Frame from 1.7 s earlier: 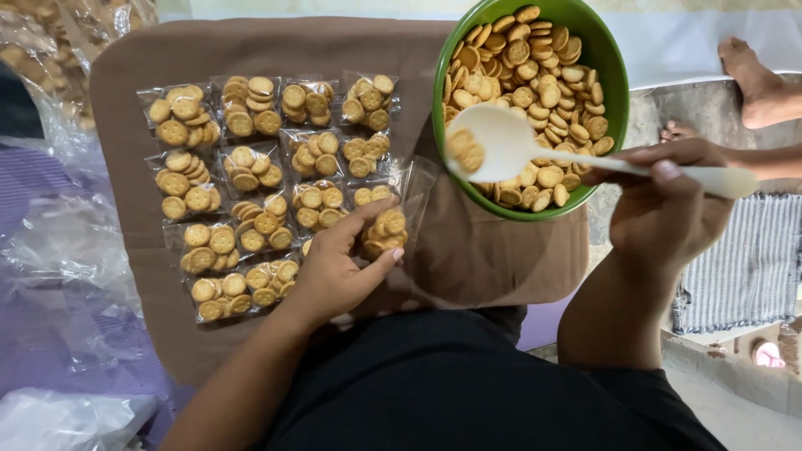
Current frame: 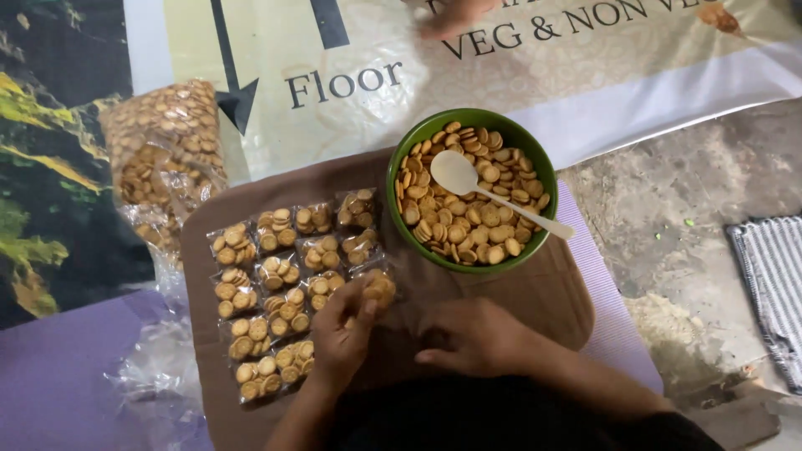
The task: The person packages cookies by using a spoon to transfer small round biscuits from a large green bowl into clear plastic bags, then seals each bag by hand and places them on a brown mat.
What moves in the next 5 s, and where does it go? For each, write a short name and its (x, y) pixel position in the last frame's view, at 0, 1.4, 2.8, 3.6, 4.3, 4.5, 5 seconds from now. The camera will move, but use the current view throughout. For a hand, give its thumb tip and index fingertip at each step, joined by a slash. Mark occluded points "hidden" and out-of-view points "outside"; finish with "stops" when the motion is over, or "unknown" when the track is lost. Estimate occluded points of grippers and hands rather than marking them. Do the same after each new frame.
small clear bag of biscuits: (377, 288) (383, 308) (385, 345) (361, 321) (373, 307) (376, 314) (373, 318)
left hand: (372, 304)/(372, 284) (370, 296)/(373, 293) (356, 319)/(367, 310) (349, 301)/(361, 293) (294, 328)/(286, 300) (282, 332)/(272, 309) (104, 397)/(90, 396)
right hand: (422, 361)/(427, 336) (391, 287)/(379, 282) (385, 320)/(374, 313) (377, 336)/(360, 306) (383, 304)/(372, 290) (384, 312)/(374, 299) (374, 322)/(369, 311)

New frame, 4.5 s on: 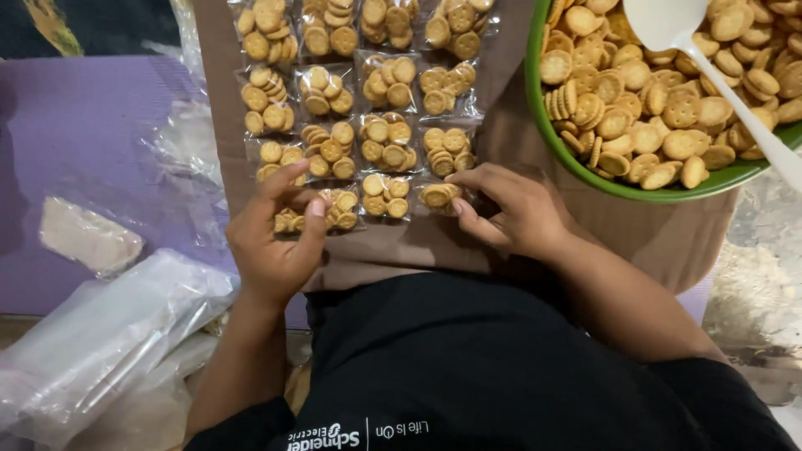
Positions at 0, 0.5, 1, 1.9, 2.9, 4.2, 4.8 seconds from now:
clear plastic pouch: hidden hidden (201, 179) (116, 193) (405, 258) (434, 279) (447, 273)
left hand: (317, 198)/(308, 164) (119, 193)/(103, 188) (236, 182)/(215, 172) (88, 195)/(85, 211) (396, 268)/(398, 247) (420, 275)/(414, 274) (424, 233)/(425, 255)
right hand: (453, 204)/(446, 183) (436, 211)/(434, 196) (437, 220)/(438, 198) (446, 225)/(445, 205) (456, 282)/(463, 196) (524, 254)/(460, 249) (473, 268)/(466, 250)

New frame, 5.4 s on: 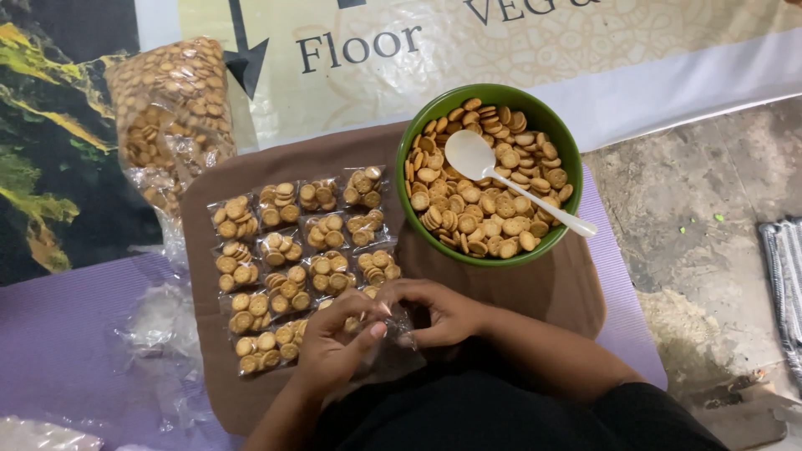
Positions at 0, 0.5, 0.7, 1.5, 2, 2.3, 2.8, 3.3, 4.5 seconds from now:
clear plastic pouch: (390, 342) (378, 336) (381, 330) (384, 312) (363, 299) (351, 293) (333, 299) (333, 301) (362, 300)
left hand: (380, 325)/(385, 315) (349, 310)/(344, 320) (352, 313)/(347, 287) (388, 340)/(366, 295) (323, 314)/(327, 295) (292, 301)/(301, 293) (275, 295)/(296, 292) (274, 290)/(294, 290) (363, 299)/(355, 274)
right hand: (397, 342)/(380, 320) (401, 335)/(397, 328) (406, 330)/(397, 321) (407, 286)/(404, 279) (403, 286)/(393, 283) (392, 290)/(378, 284) (394, 304)/(372, 295) (391, 309)/(371, 305) (398, 320)/(384, 297)

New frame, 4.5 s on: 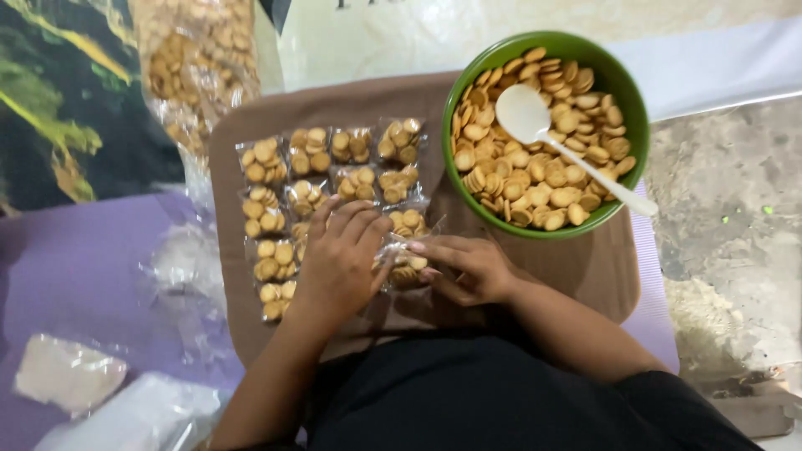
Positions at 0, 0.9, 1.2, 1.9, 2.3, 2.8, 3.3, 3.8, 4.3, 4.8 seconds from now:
white plastic spoon: (563, 150) (563, 150) (584, 136) (653, 132) (599, 132) (619, 136) (518, 184) (497, 185) (517, 180) (624, 141)
clear plastic pouch: (392, 252) (390, 239) (399, 239) (403, 237) (401, 234) (387, 220) (378, 229) (377, 226) (374, 224) (295, 219)
left hand: (394, 251)/(387, 224) (385, 257)/(364, 214) (395, 249)/(375, 214) (405, 249)/(378, 210) (402, 246)/(374, 207) (389, 231)/(360, 198) (387, 233)/(359, 196) (391, 230)/(358, 196) (378, 232)/(359, 200) (264, 203)/(317, 182)
right hand: (427, 277)/(416, 251) (608, 203)/(650, 155) (654, 170)/(666, 153) (687, 151)/(665, 145) (641, 140)/(613, 131) (684, 139)/(660, 138) (583, 180)/(563, 175) (536, 186)/(516, 182) (582, 180)/(564, 178) (714, 167)/(689, 156)

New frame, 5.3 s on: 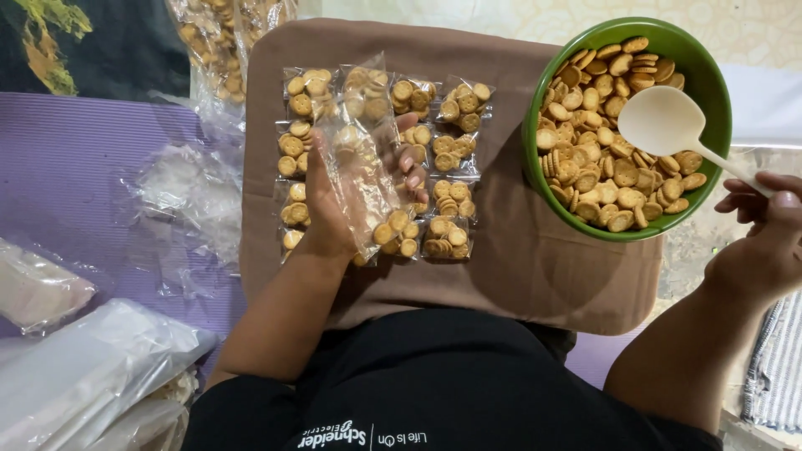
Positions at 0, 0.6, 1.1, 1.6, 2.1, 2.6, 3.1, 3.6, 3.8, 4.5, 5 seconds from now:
white plastic spoon: (710, 155) (679, 149) (685, 144) (691, 158) (612, 177) (598, 198) (707, 160) (690, 162) (669, 150) stops
clear plastic pouch: (371, 169) (413, 196) (447, 217) (455, 221) (453, 229) (448, 221) (465, 211) (452, 219) stops
left hand: (316, 135)/(416, 122) (415, 180)/(406, 174) (441, 184)/(446, 187) (446, 192)/(459, 185) (448, 195)/(460, 183) (440, 194)/(452, 186) (431, 198)/(440, 200) (432, 189)/(435, 196) (428, 185)/(438, 193) (427, 178)/(440, 188) (431, 181)/(440, 187)
right hand: (780, 201)/(756, 182) (720, 178)/(707, 166) (737, 164)/(714, 153) (774, 182)/(753, 179) (681, 191)/(657, 188) (674, 231)/(648, 214) (769, 198)/(751, 187) (732, 185)/(715, 173) (710, 177)/(694, 164) (719, 167)/(695, 157) (721, 167)/(695, 163)

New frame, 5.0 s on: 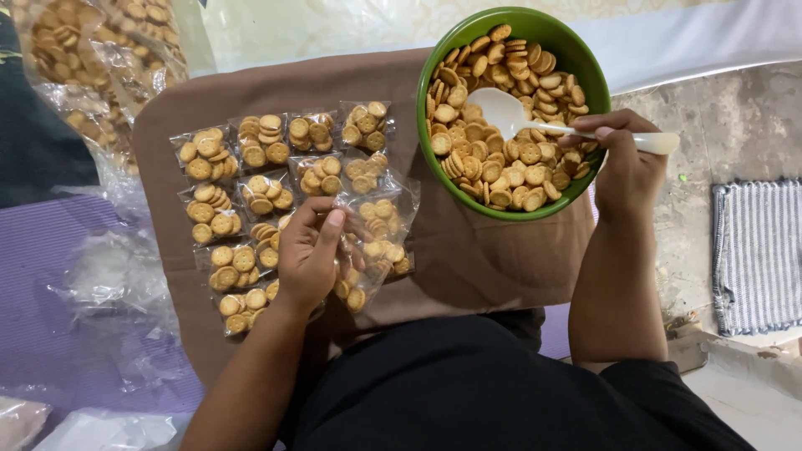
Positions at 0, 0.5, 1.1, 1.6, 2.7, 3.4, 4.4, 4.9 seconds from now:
white plastic spoon: (556, 128) (562, 125) (561, 145) (492, 181) (569, 286) (480, 299) (652, 192) (571, 114)
clear plastic pouch: (370, 246) (371, 245) (378, 249) (375, 252) (392, 260) (402, 261) (391, 232) (384, 222)
left hand: (338, 216)/(352, 218) (339, 216)/(350, 220) (346, 219)/(362, 217) (350, 220)/(364, 215) (354, 251)/(368, 242) (394, 300)/(400, 240) (386, 275)/(408, 236) (377, 258)/(392, 224)
right hand: (601, 130)/(579, 131) (619, 128)/(600, 131) (628, 146)/(608, 153) (546, 181)/(524, 183) (580, 255)/(585, 240) (436, 271)/(425, 267) outside/(769, 253) (630, 97)/(611, 109)

